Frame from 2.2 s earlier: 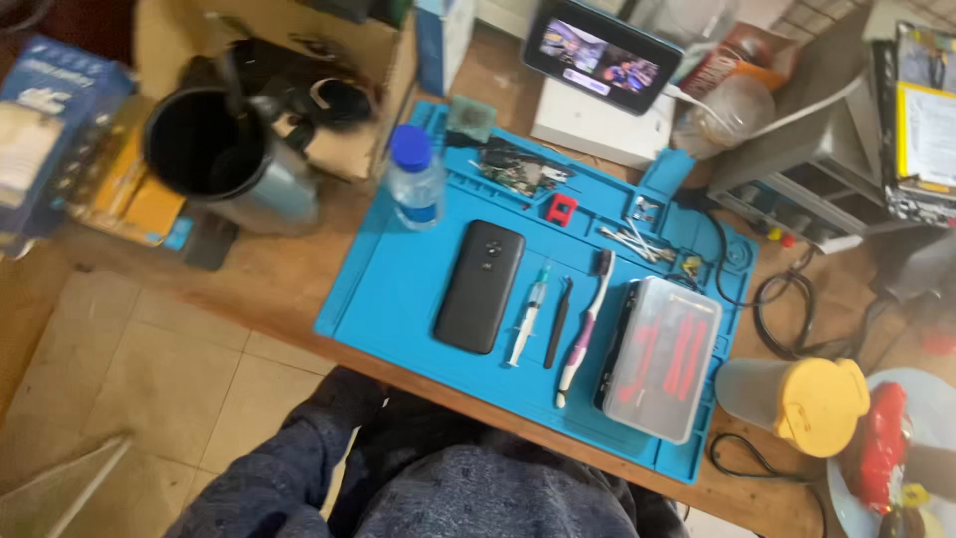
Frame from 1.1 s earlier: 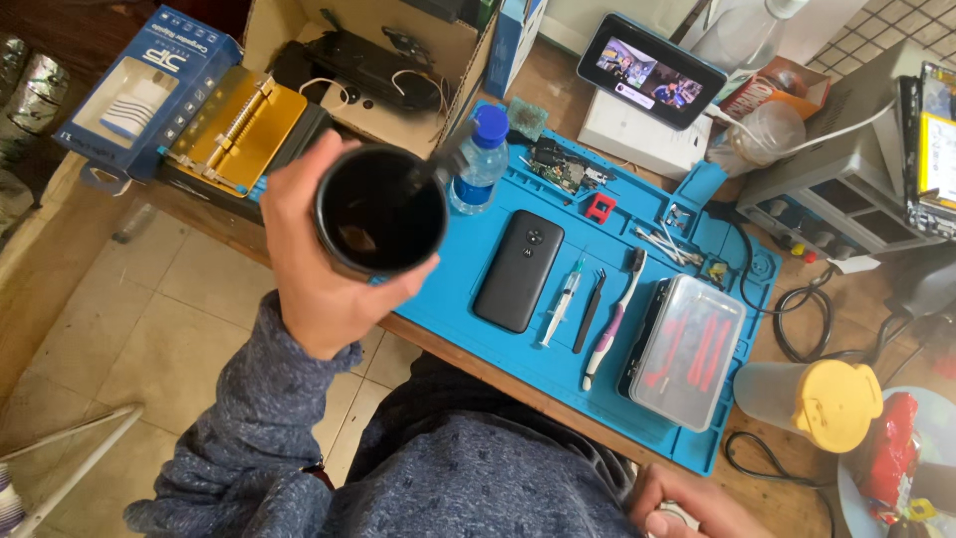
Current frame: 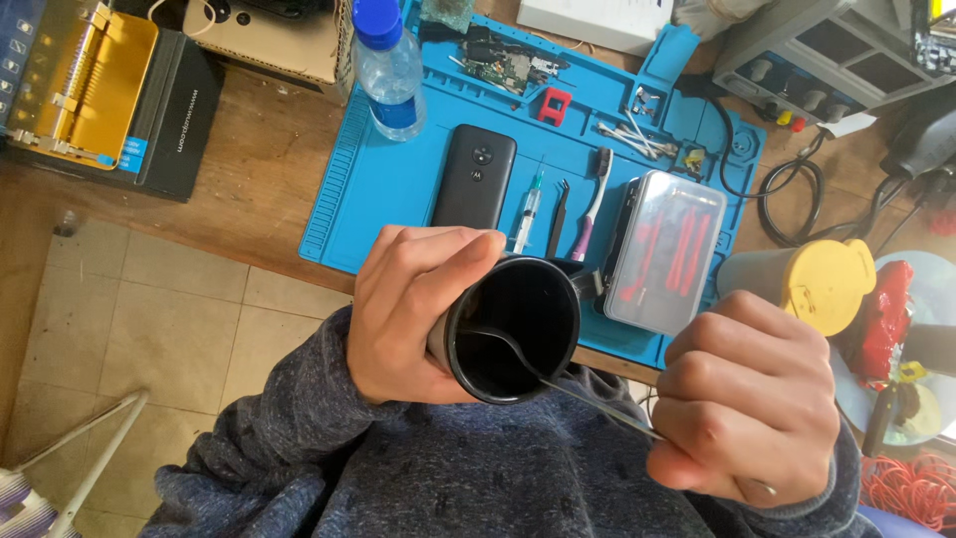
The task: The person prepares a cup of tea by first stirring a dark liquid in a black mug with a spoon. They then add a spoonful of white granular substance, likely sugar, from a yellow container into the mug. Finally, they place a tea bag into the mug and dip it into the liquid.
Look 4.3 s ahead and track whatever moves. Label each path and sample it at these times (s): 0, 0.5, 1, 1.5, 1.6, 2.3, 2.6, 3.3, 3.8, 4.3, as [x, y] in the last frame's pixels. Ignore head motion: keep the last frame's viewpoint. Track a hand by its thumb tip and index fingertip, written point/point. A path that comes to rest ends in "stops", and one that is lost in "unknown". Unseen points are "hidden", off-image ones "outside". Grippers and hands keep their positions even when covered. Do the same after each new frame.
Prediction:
steel mug with black interior and handle: [506, 329] [497, 316] [488, 304] [484, 290] [484, 289] [479, 293] [470, 295] [446, 275] [464, 269] [431, 240]
metal spoon: [597, 405] [643, 359] [637, 379] [646, 390] [630, 414] [579, 388] [619, 335] [566, 367] [573, 357] [613, 312]
left hand: [538, 371]/[490, 252] [526, 370]/[478, 243] [523, 362]/[463, 230] [504, 363]/[457, 213] [501, 359]/[455, 211] [504, 359]/[452, 213] [490, 373]/[425, 210] [470, 352]/[396, 181] [455, 355]/[385, 190] [395, 344]/[285, 166]
right hand: [671, 477]/[673, 428] [774, 381]/[738, 374] [743, 429]/[715, 395] [764, 491]/[729, 431] [730, 512]/[705, 456] [653, 489]/[647, 423] [771, 390]/[706, 380] [618, 485]/[625, 406] [654, 480]/[637, 402] [673, 398]/[635, 363]

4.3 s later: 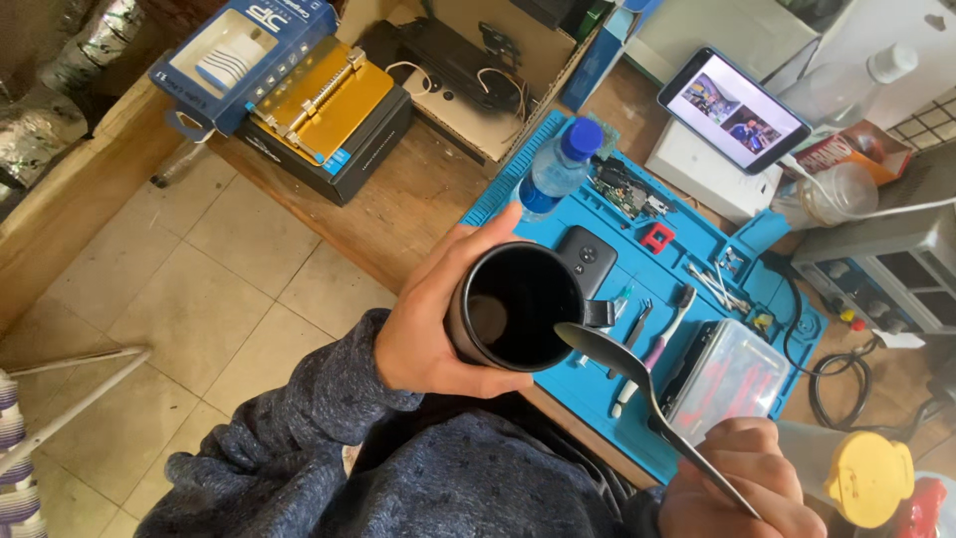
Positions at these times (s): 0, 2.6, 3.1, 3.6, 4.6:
steel mug with black interior and handle: [515, 306] outside hidden hidden hidden
metal spoon: [668, 430] hidden [656, 331] [736, 443] outside
left hand: [532, 379]/[512, 215] [118, 79]/[105, 92] [188, 88]/[176, 97] [484, 316]/[500, 267] outside

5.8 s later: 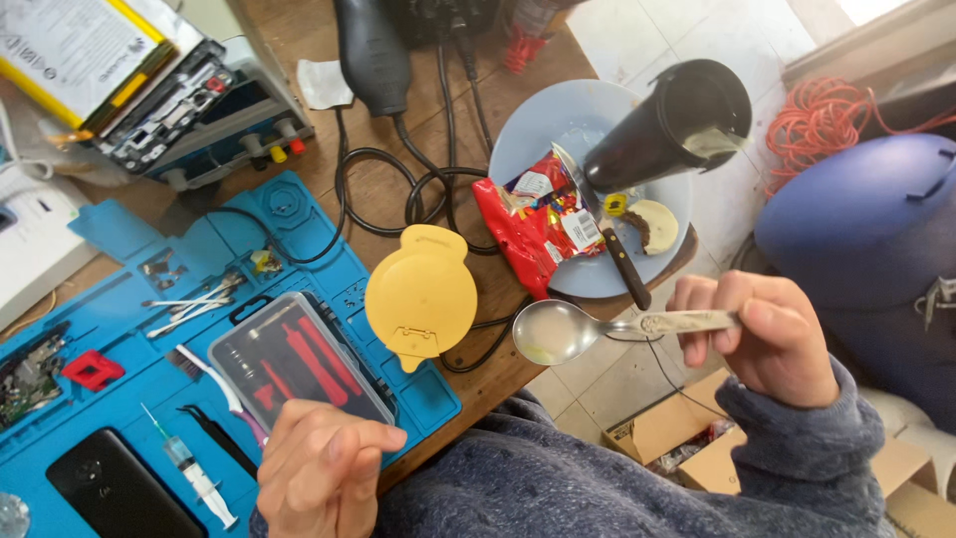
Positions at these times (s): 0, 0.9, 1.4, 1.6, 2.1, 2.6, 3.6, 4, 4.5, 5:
metal spoon: [639, 326] [517, 382] [475, 369] [468, 375] [413, 386] [435, 429] [446, 418] [453, 425] [488, 422] [474, 439]
tall black cup with a tea bag: [669, 127] [669, 127] [669, 127] [660, 129] [674, 118] [739, 114] [647, 350] [631, 359] [636, 347] [608, 339]
left hand: [372, 452]/[360, 430] [561, 413]/[582, 399] [516, 419]/[505, 436] [492, 422]/[499, 422] [468, 469]/[456, 418] [439, 473]/[437, 486] [443, 455]/[457, 498] [452, 453]/[463, 498] [485, 457]/[488, 490] [469, 474]/[472, 511]
right hand: [748, 312]/[730, 356] [626, 435]/[596, 442] [682, 201]/[791, 88] [651, 184]/[734, 69] [646, 159]/[722, 62] [708, 167]/[811, 56] [648, 434]/[664, 294] [624, 435]/[641, 303] [622, 432]/[642, 293] [592, 416]/[617, 284]

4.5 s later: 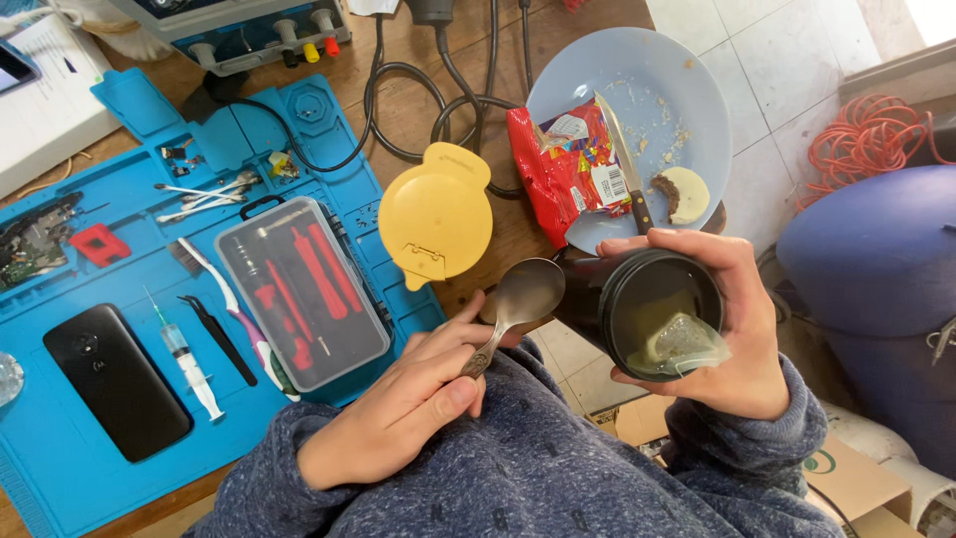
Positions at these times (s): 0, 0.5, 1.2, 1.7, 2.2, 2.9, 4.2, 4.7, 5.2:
metal spoon: [482, 357] [466, 369] [403, 387] [391, 381] [396, 358] [581, 378] [667, 106] [649, 101] [646, 102]
tall black cup with a tea bag: [645, 309] [612, 296] [539, 273] [523, 270] [522, 263] [501, 261] stops
sugar container with yellow lid: [435, 218] [435, 218] [435, 218] [435, 218] [435, 218] [435, 218] [427, 198] [404, 190] [400, 190]
left hand: [474, 387]/[472, 424] [456, 398]/[452, 439] [391, 451]/[389, 473] [385, 485]/[403, 460] [400, 488]/[415, 447] [597, 486]/[583, 379] [442, 272]/[389, 149] [419, 263]/[369, 141] [421, 255]/[360, 137]
right hand: [617, 386]/[665, 248] [589, 367]/[640, 234] [511, 338]/[555, 212] [494, 334]/[537, 211] [503, 338]/[547, 204] [610, 420]/[574, 383] [675, 119]/[670, 116] [663, 114]/[662, 101] [671, 149]/[669, 106]

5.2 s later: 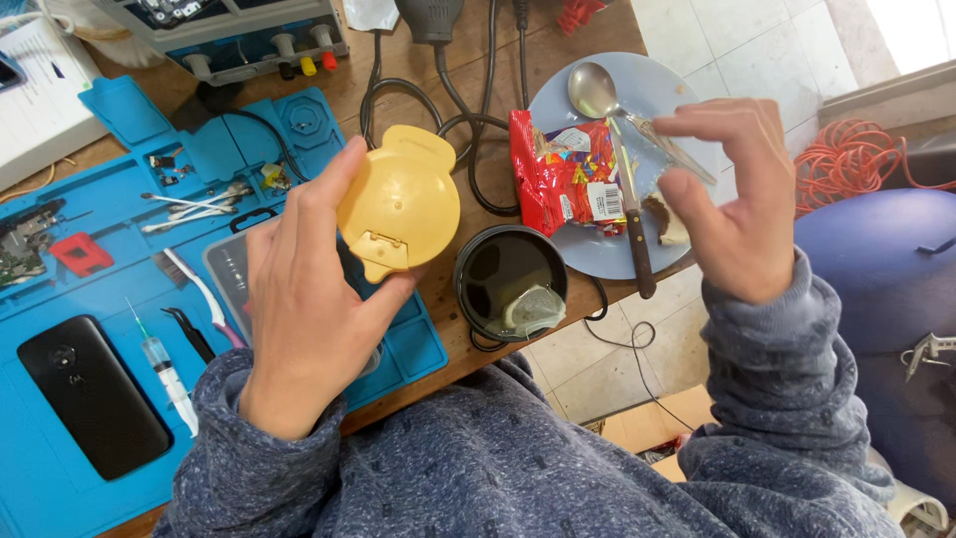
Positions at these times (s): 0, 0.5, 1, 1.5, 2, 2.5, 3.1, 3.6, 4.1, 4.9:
metal spoon: [639, 124] [639, 124] [639, 124] [639, 124] [639, 124] [639, 124] [639, 124] [639, 124] [639, 124] [645, 154]
sugar container with yellow lid: [396, 208] [320, 234] [276, 247] [283, 254] [281, 264] [252, 433] [290, 483] outside [845, 321] [802, 315]
left hand: [415, 272]/[356, 155] [387, 279]/[212, 171] [358, 298]/[161, 191] [361, 308]/[170, 197] [361, 323]/[170, 207] [396, 465]/[118, 327] [400, 533]/[201, 377] outside outside/[685, 380] [633, 154]/[635, 135]
right hand: [663, 175]/[662, 133] [504, 362]/[543, 213] [482, 349]/[523, 221] [479, 351]/[515, 247] [463, 357]/[490, 249] outside/[457, 438] outside/[359, 529] outside/[353, 271] [939, 405]/[887, 222] [850, 368]/[816, 253]

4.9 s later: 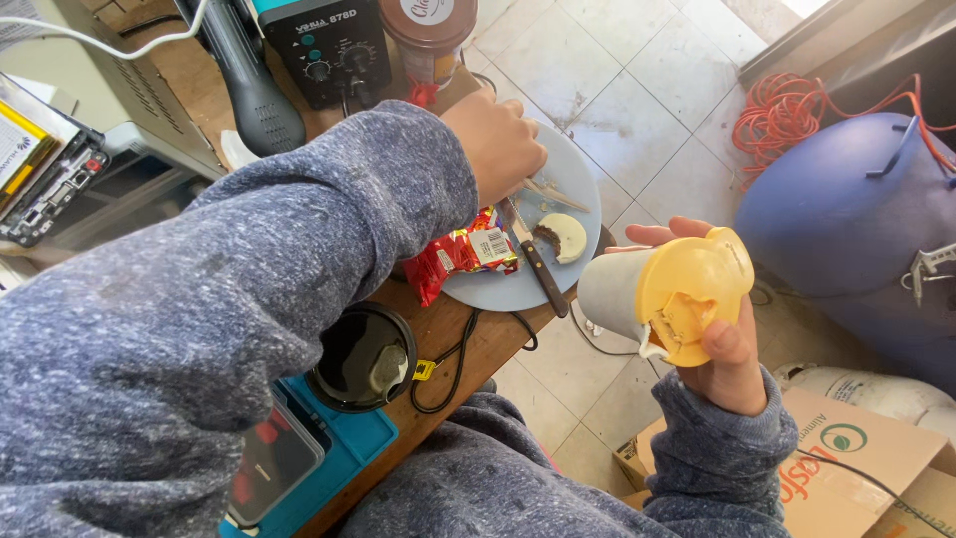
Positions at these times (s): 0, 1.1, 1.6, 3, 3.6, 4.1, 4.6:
metal spoon: [535, 187] [81, 438] [286, 430] [247, 458] [286, 463] [271, 456] [267, 457]
sugar container with yellow lid: [666, 296] [633, 282] [619, 297] [551, 282] [508, 273] [366, 296] [359, 304]
left hand: [521, 191]/[519, 175] [172, 415]/[131, 412] [318, 398]/[302, 415] [241, 492]/[199, 513] [281, 501]/[266, 524] [269, 490]/[234, 497] [271, 486]/[239, 488]
right hand: [708, 333]/[676, 234] [683, 315]/[650, 219] [662, 331]/[629, 230] [567, 360]/[573, 180] [527, 357]/[514, 169] [377, 392]/[355, 247] [371, 394]/[339, 283]

